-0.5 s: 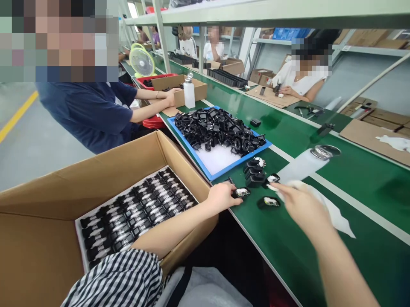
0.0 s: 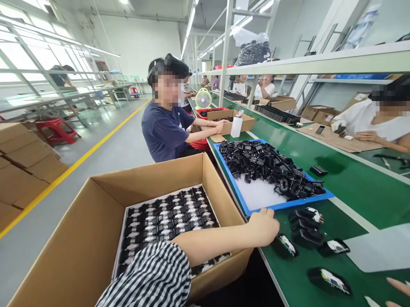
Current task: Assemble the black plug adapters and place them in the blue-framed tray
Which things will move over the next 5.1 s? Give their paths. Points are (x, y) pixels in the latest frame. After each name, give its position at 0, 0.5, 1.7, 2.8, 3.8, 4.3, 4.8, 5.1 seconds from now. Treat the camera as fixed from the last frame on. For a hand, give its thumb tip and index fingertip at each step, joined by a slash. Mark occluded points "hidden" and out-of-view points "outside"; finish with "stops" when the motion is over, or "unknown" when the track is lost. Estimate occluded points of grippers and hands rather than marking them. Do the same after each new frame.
black adapter body: (286, 246) (286, 246) (292, 245) (294, 246) (321, 249) (321, 243) stops
black pronged plug cap: (283, 226) (304, 230) (286, 239) (291, 240) hidden hidden hidden hidden
black pronged plug cap: hidden hidden hidden hidden hidden (291, 263) (302, 270) (293, 256)
left hand: (274, 229)/(271, 227) (302, 230)/(302, 226) (289, 256)/(289, 238) (292, 256)/(284, 241) (311, 260)/(304, 241) (292, 244)/(289, 221) (309, 302)/(306, 280) outside/(299, 285)

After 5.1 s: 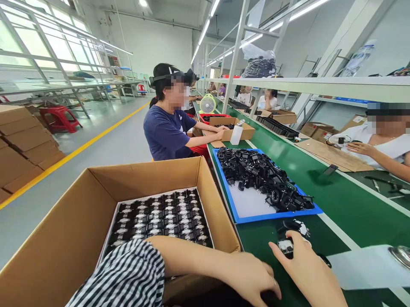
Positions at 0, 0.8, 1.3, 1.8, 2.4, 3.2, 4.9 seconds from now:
black adapter body: (286, 248) (264, 226) (270, 244) (263, 242) (268, 244) (263, 241) (271, 243)
black pronged plug cap: (275, 265) (256, 224) (263, 243) (263, 239) (262, 239) (261, 238) hidden
left hand: outside/(278, 294) (261, 231)/(272, 217) (262, 256)/(263, 241) (260, 250)/(264, 237) (265, 254)/(257, 242) (261, 252)/(261, 235) (264, 247)/(265, 245)
right hand: (276, 238)/(284, 235) (278, 234)/(272, 222) (281, 249)/(275, 242) (266, 248)/(261, 236) (268, 249)/(262, 243) (267, 240)/(260, 233) (268, 249)/(270, 246)

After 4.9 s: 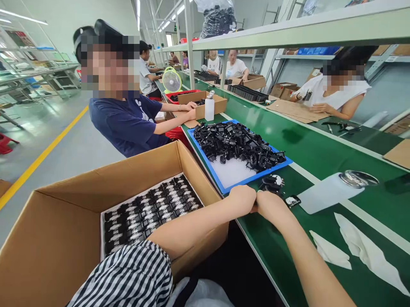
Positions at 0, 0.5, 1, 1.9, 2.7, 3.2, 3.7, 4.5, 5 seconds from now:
row of black plug adapters: (270, 187) (270, 187) (273, 201) (272, 200) (280, 202) hidden outside outside outside
black adapter body: (279, 205) (279, 205) (279, 205) (275, 204) (272, 205) hidden hidden outside outside
black adapter body: (256, 203) (255, 214) (271, 212) (274, 213) (281, 222) hidden outside outside outside
left hand: (250, 208)/(251, 206) (253, 224)/(252, 209) (272, 224)/(264, 197) (274, 226)/(263, 181) unknown
right hand: (254, 208)/(256, 205) (303, 217)/(293, 195) (292, 210)/(286, 191) (272, 223)/(270, 185) (270, 224)/(294, 175) unknown

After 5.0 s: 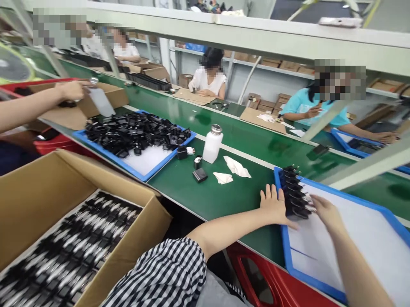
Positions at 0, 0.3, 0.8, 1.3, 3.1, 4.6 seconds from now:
black plug adapter: (183, 153) (183, 153) (181, 151) (297, 226) (296, 217) hidden
left hand: (298, 229)/(279, 189) (217, 174)/(214, 164) (182, 155)/(178, 148) (308, 235)/(305, 221) unknown

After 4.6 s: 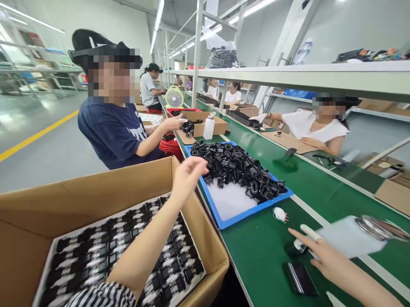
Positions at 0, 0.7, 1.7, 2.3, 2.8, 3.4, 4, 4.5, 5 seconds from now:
black adapter body: (297, 247) (243, 232) (246, 235) (245, 227) (248, 230) (252, 227) (250, 228) (249, 230) (246, 228)
black pronged plug cap: hidden (230, 187) (228, 204) (243, 223) (245, 227) (251, 225) (248, 226) stops
right hand: (311, 251)/(288, 227) (258, 239)/(253, 222) (247, 241)/(241, 228) (247, 232)/(241, 218) (247, 232)/(244, 226) (248, 232)/(247, 231) (249, 234)/(246, 224) (249, 236)/(249, 234) (250, 238)/(247, 228)

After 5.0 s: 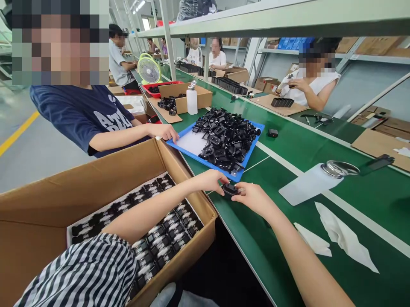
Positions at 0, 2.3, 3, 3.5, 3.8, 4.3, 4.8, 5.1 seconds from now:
black adapter body: (230, 190) (219, 189) (218, 190) (214, 187) hidden hidden hidden hidden
black adapter body: hidden outside (338, 168) (370, 172) outside outside (245, 204) (243, 202)
left hand: (222, 195)/(228, 186) (225, 190)/(223, 186) (224, 190)/(223, 190) (221, 185)/(214, 191) (224, 187)/(213, 196) (224, 187)/(214, 195) (231, 208)/(233, 189) (243, 208)/(237, 200)
right hand: (233, 197)/(231, 190) (378, 189)/(405, 185) (331, 168)/(346, 169) (354, 171)/(391, 170) (405, 177)/outside (368, 195)/outside (237, 211)/(248, 185) (241, 195)/(246, 193)

